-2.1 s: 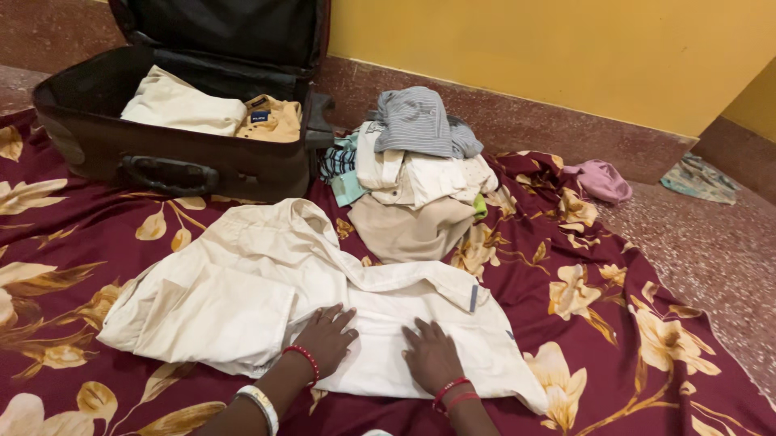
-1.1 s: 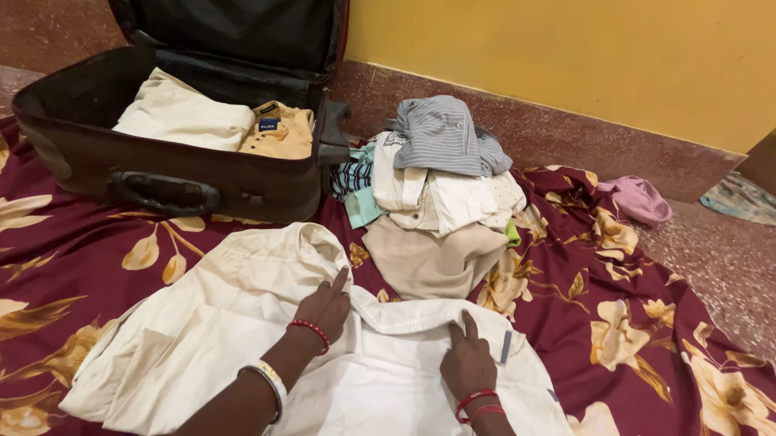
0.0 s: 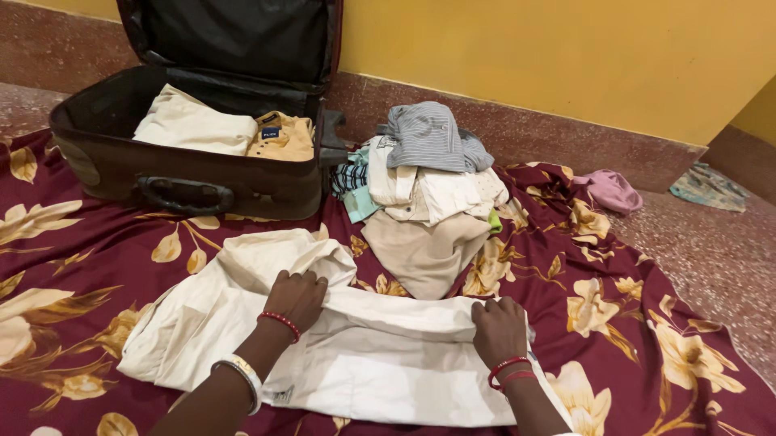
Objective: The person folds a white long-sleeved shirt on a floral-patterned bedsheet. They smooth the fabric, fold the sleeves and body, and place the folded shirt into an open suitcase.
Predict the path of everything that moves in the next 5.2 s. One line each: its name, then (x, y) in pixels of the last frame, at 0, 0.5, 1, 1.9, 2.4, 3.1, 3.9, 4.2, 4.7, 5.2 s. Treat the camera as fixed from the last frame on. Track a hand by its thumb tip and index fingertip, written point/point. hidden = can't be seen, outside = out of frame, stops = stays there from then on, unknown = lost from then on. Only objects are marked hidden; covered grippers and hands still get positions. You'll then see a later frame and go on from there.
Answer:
white long-sleeved shirt: (333, 345) (338, 351) (309, 337) (314, 341) (309, 337) (355, 348) (326, 358) (326, 346) (325, 333) (317, 343)
left hand: (317, 294)/(317, 288) (312, 359)/(311, 342) (372, 354)/(367, 320) (383, 360)/(375, 330) (380, 362)/(370, 331) (352, 367)/(342, 348) (303, 336)/(294, 299) (303, 339)/(291, 310) (304, 340)/(285, 301) (287, 250)/(259, 228)
right hand: (483, 322)/(479, 317) (479, 399)/(475, 395) (502, 350)/(500, 343) (517, 328)/(533, 331) (513, 341)/(526, 359) (447, 381)/(453, 366) (350, 332)/(352, 324) (336, 288)/(336, 295) (335, 263)/(336, 261) (333, 275)/(334, 281)

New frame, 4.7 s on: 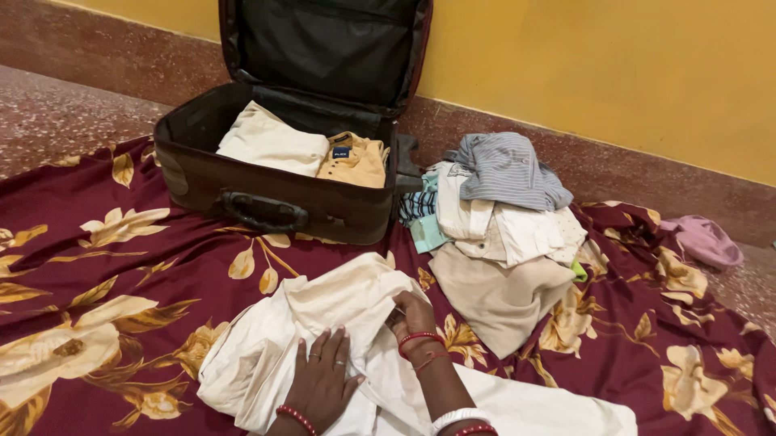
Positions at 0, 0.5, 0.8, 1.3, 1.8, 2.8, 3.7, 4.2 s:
white long-sleeved shirt: (382, 369) (381, 388) (380, 405) (383, 402) (383, 399) (396, 419) (404, 428) (399, 429)
left hand: (361, 376)/(344, 332) (359, 287)/(333, 261) (347, 289)/(344, 280) (351, 351)/(338, 336) (334, 303)/(331, 306) (343, 325)/(346, 329) (404, 370)/(407, 359) (370, 337)/(391, 330)
right hand: (395, 294)/(396, 292) (398, 313)/(398, 318) (392, 328)/(400, 329) (412, 319)/(397, 319) (417, 279)/(415, 266) (417, 401)/(404, 376) (426, 358)/(409, 355) (449, 343)/(427, 337)

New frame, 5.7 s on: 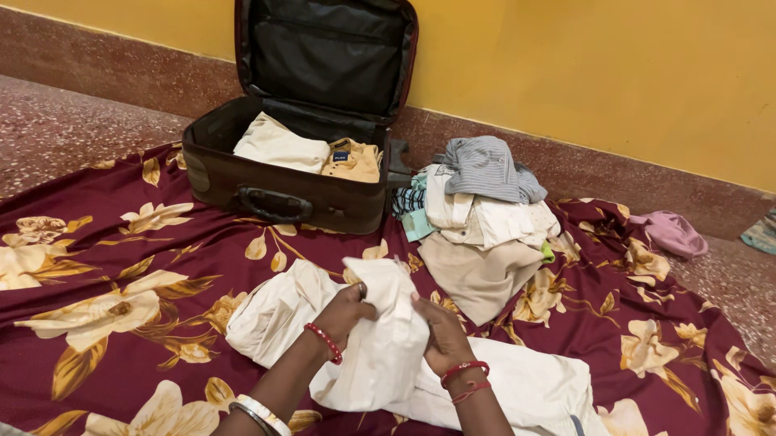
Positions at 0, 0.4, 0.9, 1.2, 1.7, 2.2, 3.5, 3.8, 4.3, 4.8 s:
left hand: (377, 313)/(387, 293) (380, 317)/(388, 297) (379, 310)/(388, 289) (373, 318)/(373, 298) (380, 311)/(377, 289) (385, 308)/(386, 300) (379, 283)/(373, 270) (383, 294)/(378, 270) (378, 295)/(380, 278) (367, 276)/(358, 264)
right hand: (416, 299)/(406, 298) (422, 312)/(419, 291) (424, 316)/(420, 289) (428, 294)/(421, 286) (429, 292)/(422, 283) (414, 305)/(423, 278) (408, 315)/(410, 291) (421, 298)/(417, 287) (418, 298)/(410, 286) (409, 309)/(413, 283)

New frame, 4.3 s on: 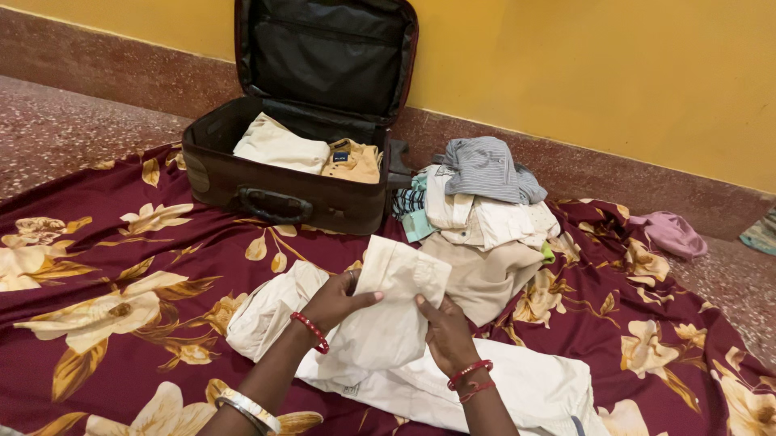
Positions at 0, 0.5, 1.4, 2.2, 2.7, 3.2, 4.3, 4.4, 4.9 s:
white long-sleeved shirt: (390, 351) (391, 351) (390, 349) (381, 334) (366, 347) (369, 356) (391, 355) stops
left hand: (379, 295)/(381, 278) (368, 276)/(359, 264) (361, 288)/(355, 269) (344, 272)/(341, 254) (323, 278)/(304, 263) (331, 320)/(321, 281) (341, 391)/(352, 319) (342, 390)/(352, 319) (354, 332)/(337, 308)
right hand: (419, 297)/(411, 286) (410, 308)/(414, 283) (406, 304)/(406, 295) (397, 278)/(394, 284) (371, 309)/(377, 300) (375, 340)/(383, 321) (457, 377)/(430, 359) (455, 385)/(428, 359) (418, 378)/(403, 352)

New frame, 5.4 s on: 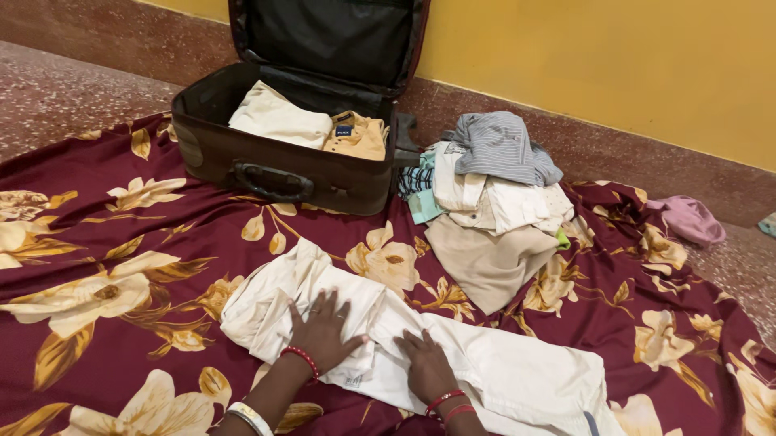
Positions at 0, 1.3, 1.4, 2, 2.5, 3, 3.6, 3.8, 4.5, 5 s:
white long-sleeved shirt: (384, 348) (403, 347) (404, 349) (406, 350) (408, 345) (406, 351) (392, 349) (387, 347) (397, 333) (415, 330)
left hand: (364, 340)/(346, 303) (375, 346)/(383, 332) (377, 343)/(382, 330) (370, 349)/(382, 336) (389, 355)/(381, 343) (393, 336)/(390, 308) (368, 309)/(378, 288) (367, 298)/(372, 280) (386, 315)/(384, 279) (417, 391)/(405, 337)
right hand: (418, 365)/(397, 339) (476, 396)/(476, 365) (486, 388)/(479, 367) (548, 373)/(543, 362) (504, 382)/(491, 372) (481, 351)/(466, 336) (478, 340)/(482, 326) (485, 331)/(486, 324) (484, 337)/(489, 308) (524, 403)/(506, 356)

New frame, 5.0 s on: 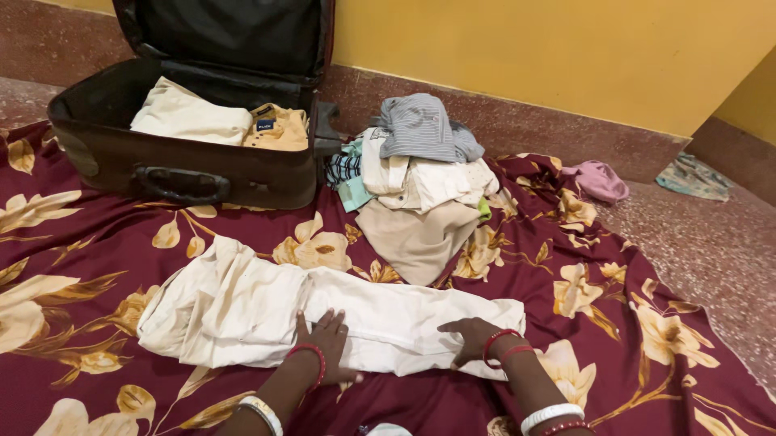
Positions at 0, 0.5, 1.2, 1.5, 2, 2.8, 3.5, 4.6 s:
white long-sleeved shirt: (352, 317) (341, 311) (329, 323) (329, 316) (318, 316) (295, 315) stops
left hand: (355, 376)/(340, 326) (339, 354)/(343, 336) (392, 366)/(388, 341) (390, 367)/(389, 339) (383, 338)/(370, 322) (355, 340)/(344, 320) (369, 310)/(346, 322) (358, 336)/(348, 318)
right hand: (460, 370)/(442, 329) (486, 345)/(473, 337) (481, 358)/(508, 340) (496, 356)/(511, 353) (432, 305)/(444, 274) (426, 346)/(425, 315) (373, 336)/(369, 320) (416, 335)/(431, 323)

